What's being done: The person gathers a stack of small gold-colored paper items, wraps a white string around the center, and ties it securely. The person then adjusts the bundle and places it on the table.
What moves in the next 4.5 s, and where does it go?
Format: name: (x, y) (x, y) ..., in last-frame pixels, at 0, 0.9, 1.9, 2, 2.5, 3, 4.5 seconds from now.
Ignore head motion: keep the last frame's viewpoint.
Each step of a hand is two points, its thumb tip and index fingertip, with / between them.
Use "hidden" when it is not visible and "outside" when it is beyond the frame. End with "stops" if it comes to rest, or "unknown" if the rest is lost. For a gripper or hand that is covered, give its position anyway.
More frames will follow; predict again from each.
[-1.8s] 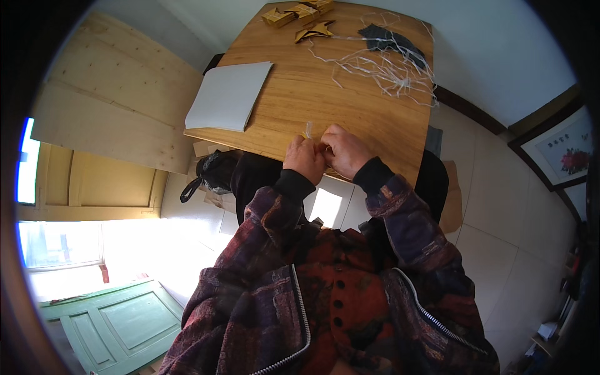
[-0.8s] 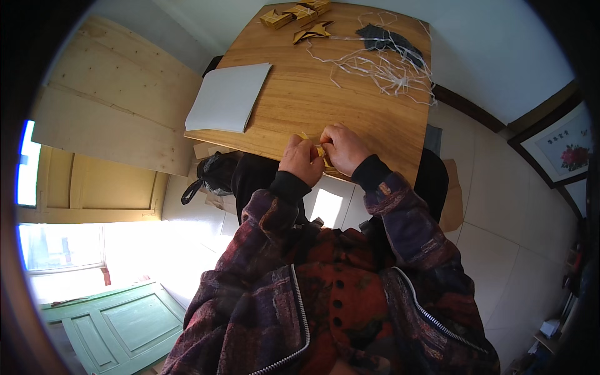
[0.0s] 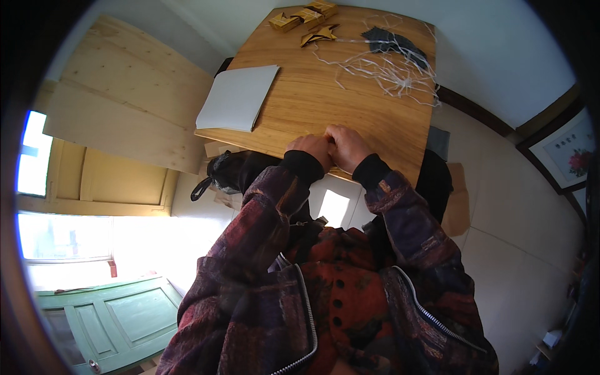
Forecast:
white string: (306, 153) (277, 167) (275, 167) (275, 167) (278, 165) (278, 165) (286, 163)
right hand: (328, 145)/(328, 142) (319, 153)/(317, 149) (325, 154)/(322, 155) (326, 154)/(323, 156) (320, 152)/(321, 151) (322, 150)/(320, 146) (326, 153)/(326, 150)

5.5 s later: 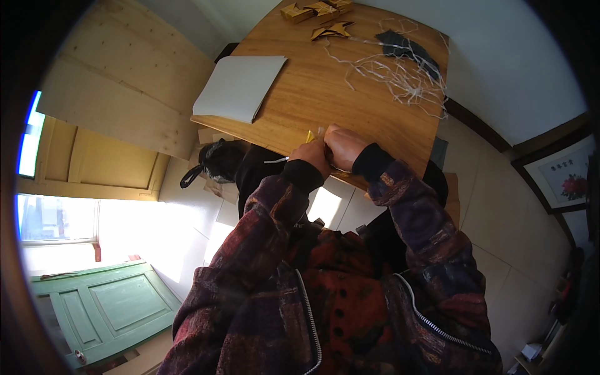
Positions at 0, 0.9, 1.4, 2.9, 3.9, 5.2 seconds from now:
white string: (283, 159) (321, 135) (320, 134) (286, 158) (286, 159) (331, 152)

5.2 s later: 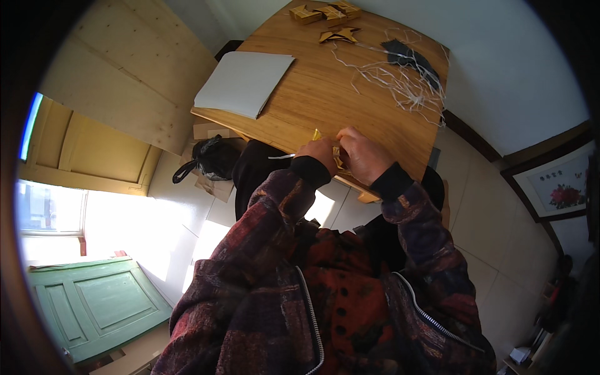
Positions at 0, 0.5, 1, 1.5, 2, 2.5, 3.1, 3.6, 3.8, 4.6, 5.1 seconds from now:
white string: (335, 152) (336, 152) (341, 150) (340, 140) (344, 155) (342, 158) (344, 159) stops
left hand: (331, 159)/(326, 154) (332, 160)/(325, 156) (333, 159)/(328, 153) (347, 162)/(331, 148) (335, 160)/(334, 150) (339, 166)/(331, 152) (347, 169)/(333, 152) (348, 168)/(334, 152) (352, 168)/(336, 153) (352, 171)/(338, 151) (347, 170)/(336, 154)
right hand: (344, 156)/(344, 150) (341, 155)/(344, 154) (344, 144)/(340, 142) (343, 145)/(335, 140) (358, 154)/(362, 150) (349, 166)/(357, 165) (351, 166)/(358, 165) (354, 159)/(357, 159) (355, 159)/(358, 160) (353, 159)/(358, 161) (351, 162)/(355, 157)

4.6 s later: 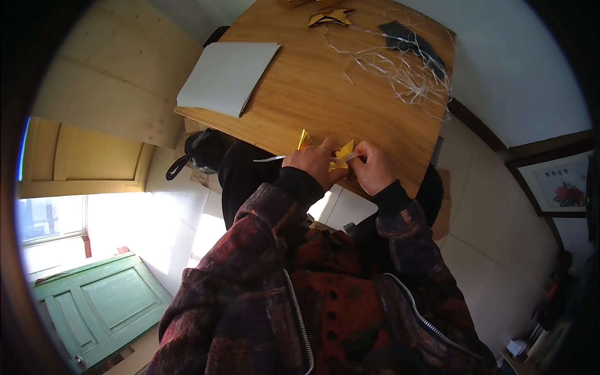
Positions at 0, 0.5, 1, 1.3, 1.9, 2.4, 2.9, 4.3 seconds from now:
white string: (338, 160) (339, 160) (337, 160) (337, 163) (278, 158) (279, 157) (279, 158) (294, 159)
left hand: (345, 172)/(330, 150) (339, 171)/(328, 153) (340, 173)/(328, 151) (347, 173)/(331, 152) (347, 173)/(323, 151) (349, 174)/(325, 146) (337, 172)/(324, 145) (278, 139)/(282, 145)
right hand: (347, 158)/(352, 159) (344, 163)/(347, 157) (341, 160)/(345, 164) (353, 160)/(357, 164) (335, 146)/(341, 152) (330, 144)/(336, 150) (330, 145)/(337, 147) (329, 150)/(335, 154)

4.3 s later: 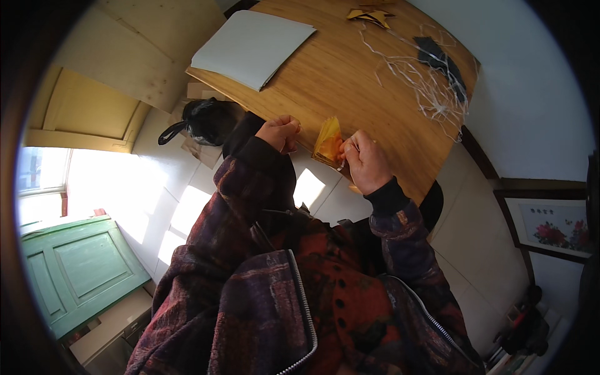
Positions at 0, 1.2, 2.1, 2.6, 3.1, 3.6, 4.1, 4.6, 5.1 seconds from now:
white string: (308, 146) (310, 143) (336, 152) (342, 152) (348, 155) (327, 135) (325, 138) (330, 136) (324, 131)
left hand: (295, 122)/(298, 129) (296, 116)/(298, 126) (326, 140)/(322, 142) (325, 140)/(319, 143) (328, 138)/(322, 141) (328, 140)/(324, 140) (322, 128)/(323, 125) (341, 128)/(336, 126) (314, 106)/(313, 112)
right hand: (347, 144)/(351, 149) (344, 144)/(350, 149) (345, 138)/(347, 145) (348, 139)/(352, 144) (354, 131)/(357, 133) (332, 141)/(334, 143) (331, 137)/(336, 137) (330, 138)/(329, 137) (334, 137)/(331, 136)

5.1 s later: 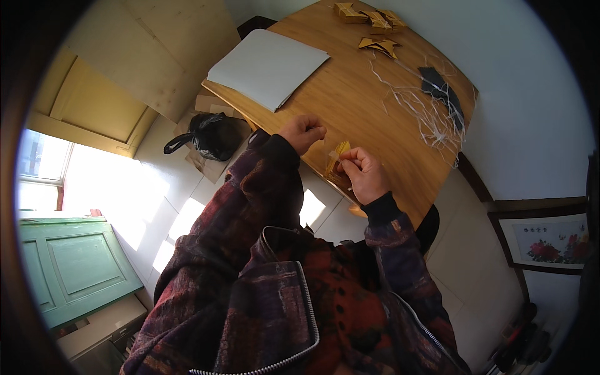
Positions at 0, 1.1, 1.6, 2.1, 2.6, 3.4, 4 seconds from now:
white string: (333, 155) (342, 160) stops
left hand: (325, 130)/(323, 136) (320, 125)/(318, 135) (359, 162)/(360, 159) (339, 158)/(349, 151) (337, 156)/(334, 151) (339, 166)/(336, 157) (339, 171)/(333, 159)

